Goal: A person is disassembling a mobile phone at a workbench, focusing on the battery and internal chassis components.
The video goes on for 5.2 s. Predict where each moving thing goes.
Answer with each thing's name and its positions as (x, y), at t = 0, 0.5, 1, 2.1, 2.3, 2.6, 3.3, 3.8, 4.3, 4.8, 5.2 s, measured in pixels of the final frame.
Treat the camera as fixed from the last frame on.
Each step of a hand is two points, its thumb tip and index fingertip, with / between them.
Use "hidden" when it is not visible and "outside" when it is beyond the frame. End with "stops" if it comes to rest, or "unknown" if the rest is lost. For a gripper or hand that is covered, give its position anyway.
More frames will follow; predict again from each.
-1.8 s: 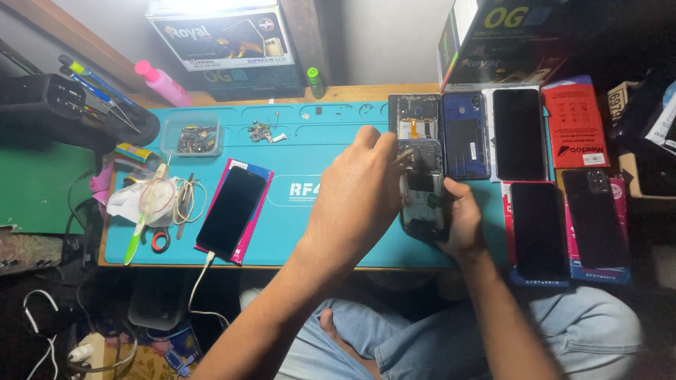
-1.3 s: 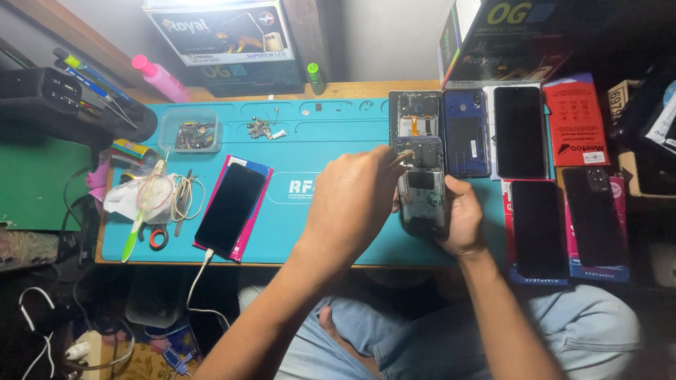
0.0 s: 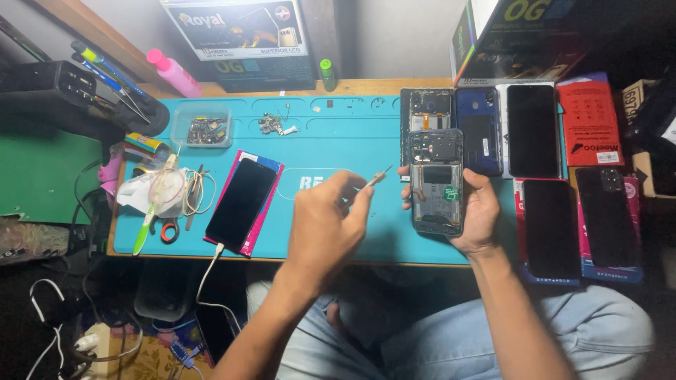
metal precision screwdriver: (365, 187) (398, 163) (404, 165) hidden hidden hidden (388, 156) hidden hidden hidden (298, 212)
left hand: (367, 193)/(364, 188) (394, 172)/(396, 172) (391, 172)/(393, 173) (404, 168)/(391, 172) (400, 168)/(387, 173) (394, 173)/(388, 171) (395, 180)/(387, 165) (351, 213)/(355, 166) (337, 220)/(333, 226) (334, 215)/(337, 216) (325, 212)/(327, 202)
right hand: (465, 169)/(413, 159) (463, 167)/(414, 157) (461, 170)/(412, 158) (465, 173)/(422, 163) (464, 172)/(417, 162) (463, 173)/(424, 162) (462, 174)/(428, 157) (463, 166)/(413, 157) (462, 166)/(409, 160) (461, 165)/(412, 159) (464, 164)/(416, 156)

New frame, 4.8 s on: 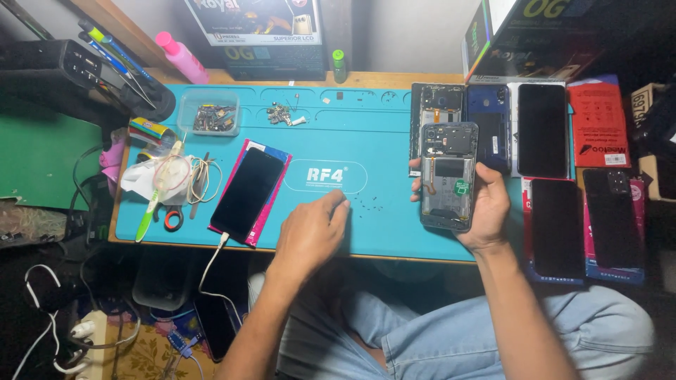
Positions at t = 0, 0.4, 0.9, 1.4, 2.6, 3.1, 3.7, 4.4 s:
opened smartphone with exposed battery and green sticker: (448, 177) (449, 177) (447, 177) (456, 185) (448, 192) (446, 190) (514, 196) (510, 220)
metal precision screwdriver: hidden (330, 196) (309, 193) stops
small white-handled pin tool: (298, 120) (298, 120) (319, 131) (344, 144) (409, 183) (410, 175) (409, 206) (383, 192)
left hand: (344, 207)/(346, 209) (336, 205)/(337, 194) (298, 133)/(300, 124) (349, 149)/(348, 143) (421, 185)/(424, 186) (422, 178)/(424, 175) (431, 220)/(418, 199) (459, 250)/(459, 244)
right hand: (478, 161)/(428, 153) (480, 160)/(431, 151) (478, 163)/(428, 150) (482, 176)/(439, 150) (433, 230)/(464, 163) (430, 210)/(453, 155) (526, 181)/(501, 138) (569, 210)/(484, 162)

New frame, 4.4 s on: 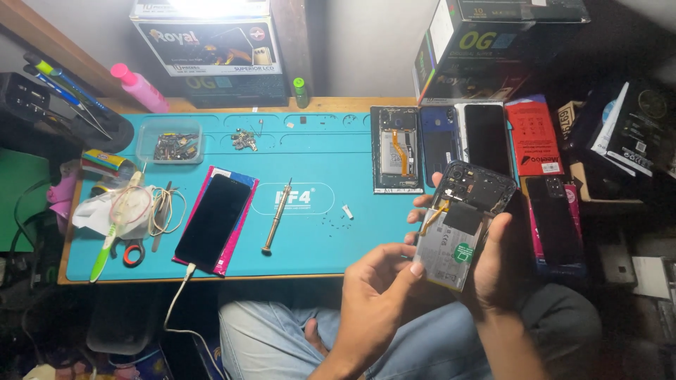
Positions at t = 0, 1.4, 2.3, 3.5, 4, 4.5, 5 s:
opened smartphone with exposed battery and green sticker: (463, 230) (455, 237) (455, 234) (428, 224) (426, 227) stops
left hand: (421, 262)/(421, 256) (427, 273)/(430, 265) (431, 286)/(424, 254) (417, 276)/(408, 257) (395, 257)/(394, 248) (386, 256)/(386, 247) (383, 255)/(382, 246)
right hand: (509, 218)/(437, 178) (508, 211)/(423, 196) (497, 207)/(435, 188) (427, 283)/(416, 212) (430, 286)/(415, 222) (428, 290)/(412, 229) (435, 289)/(414, 227)

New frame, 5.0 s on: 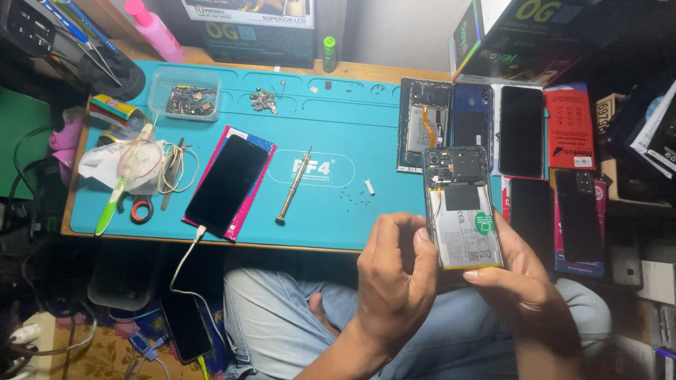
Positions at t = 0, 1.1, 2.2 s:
opened smartphone with exposed battery and green sticker: (462, 210) (458, 213) (475, 202)
left hand: (419, 235)/(418, 225) (433, 249)/(416, 207) (464, 267)/(441, 228)
right hand: (467, 275)/(448, 209) (458, 256)/(442, 201) (526, 212)/(464, 181)

